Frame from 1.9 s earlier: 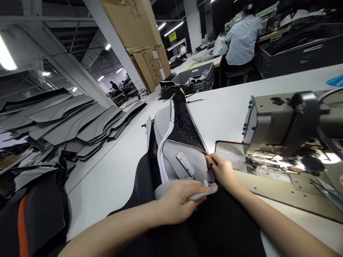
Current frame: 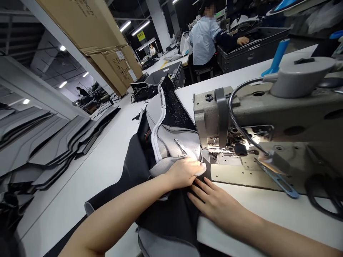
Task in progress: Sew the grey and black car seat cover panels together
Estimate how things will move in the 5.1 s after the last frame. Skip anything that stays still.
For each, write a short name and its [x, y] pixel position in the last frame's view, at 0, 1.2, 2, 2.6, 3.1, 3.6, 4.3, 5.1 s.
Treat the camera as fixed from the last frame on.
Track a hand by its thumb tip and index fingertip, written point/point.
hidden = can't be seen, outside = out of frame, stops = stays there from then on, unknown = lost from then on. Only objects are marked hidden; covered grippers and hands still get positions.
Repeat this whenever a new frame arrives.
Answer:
grey and black car seat cover: [166, 164] [173, 161] [174, 163] [172, 161] [169, 152] [168, 152] stops
left hand: [196, 173]/[205, 170] [210, 163]/[214, 163] [214, 173]/[213, 162] [215, 170]/[212, 162] [204, 172]/[207, 168] [211, 181]/[213, 161] [197, 174]/[207, 157] [202, 200]/[211, 175]
right hand: [200, 207]/[190, 194] [218, 203]/[204, 194] [221, 200]/[208, 192] [220, 202]/[208, 190] [193, 226]/[186, 219] [197, 195]/[178, 190] [187, 251]/[169, 221] [190, 243]/[187, 218]

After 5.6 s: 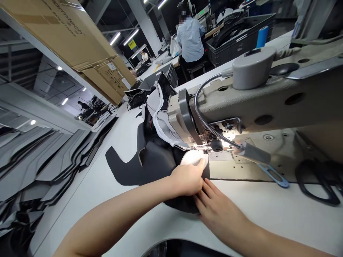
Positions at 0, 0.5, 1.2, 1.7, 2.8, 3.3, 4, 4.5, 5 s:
grey and black car seat cover: [158, 150] [159, 146] [159, 141] [147, 175] [155, 162] [156, 160] [155, 153] [152, 153] [152, 150]
left hand: [198, 179]/[205, 158] [201, 171]/[204, 159] [135, 164]/[143, 159] outside/[153, 255] [198, 169]/[202, 166] [199, 162]/[201, 160] [204, 159]/[205, 163] [204, 190]/[196, 174] [196, 167]/[192, 171]
right hand: [196, 212]/[191, 194] [208, 192]/[196, 180] [189, 218]/[180, 219] [158, 203]/[163, 200] [200, 213]/[190, 199] [211, 204]/[199, 191] [204, 188]/[195, 176] [209, 165]/[206, 159] [212, 157]/[207, 158]

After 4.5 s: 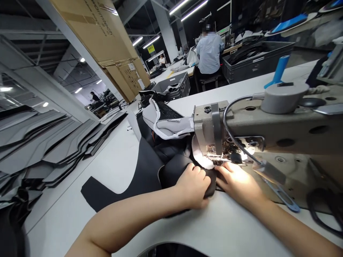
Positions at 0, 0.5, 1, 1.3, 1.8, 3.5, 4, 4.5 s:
grey and black car seat cover: [163, 153] [164, 151] [166, 150] [167, 151] [168, 153] [168, 158] [156, 151] [151, 189]
left hand: [211, 198]/[205, 182] [207, 174]/[202, 177] [206, 175]/[199, 179] [212, 197]/[204, 193] [206, 164]/[208, 164] [148, 175]/[145, 169] [155, 171]/[160, 166] [157, 232]/[165, 210]
right hand: [218, 175]/[216, 169] [222, 168]/[216, 168] [216, 170]/[216, 171] [211, 173]/[213, 177] [222, 190]/[207, 176] [220, 192]/[207, 178] unknown

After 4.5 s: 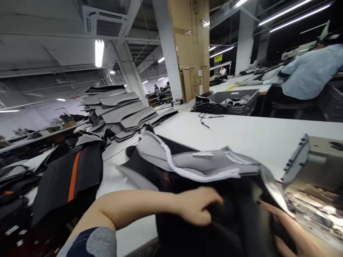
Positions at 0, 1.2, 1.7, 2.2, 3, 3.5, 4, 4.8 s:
grey and black car seat cover: [209, 182] [191, 178] [194, 160] [203, 158] [205, 155] stops
left hand: [210, 220]/[220, 208] [211, 226]/[214, 229] [282, 216]/[271, 208] [276, 209]/[276, 196] [270, 195]/[280, 205] [280, 208]/[293, 211] [273, 201]/[295, 206] [283, 214]/[293, 207]

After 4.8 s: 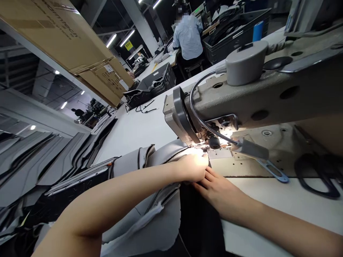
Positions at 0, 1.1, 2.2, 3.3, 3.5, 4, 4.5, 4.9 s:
grey and black car seat cover: [126, 170] [130, 188] [106, 216] [136, 203] [138, 203] [143, 194] [146, 179] [150, 174]
left hand: [200, 169]/[206, 155] [202, 173]/[208, 160] [154, 208]/[174, 190] [196, 213]/[203, 213] [196, 217]/[205, 219] [200, 196]/[206, 194] [200, 170]/[206, 168] [197, 164]/[206, 161]
right hand: [205, 199]/[190, 183] [215, 244]/[194, 229] [173, 252]/[165, 219] [199, 250]/[190, 234] outside/[190, 240] [208, 236]/[195, 218] [210, 200]/[196, 188] [210, 189]/[196, 179]

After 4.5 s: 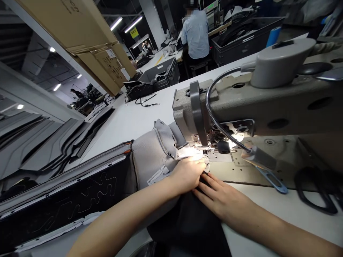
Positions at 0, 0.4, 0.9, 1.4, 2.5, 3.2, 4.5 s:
grey and black car seat cover: [142, 175] [139, 171] [146, 177] [146, 179] [88, 208] [95, 205] [101, 201]
blue thread snips: [272, 180] [272, 180] [272, 180] [272, 180] [246, 176] [175, 178] hidden
left hand: [198, 171]/[205, 170] [196, 165]/[205, 163] [199, 168]/[204, 168] [200, 168]/[202, 170] [146, 200]/[143, 202] [158, 180]/[160, 184] [207, 234]/[208, 221]
right hand: [206, 202]/[193, 189] [207, 192]/[194, 180] [211, 196]/[193, 186] [210, 198]/[191, 186] [267, 205]/[251, 186] [174, 181]/[179, 176] unknown

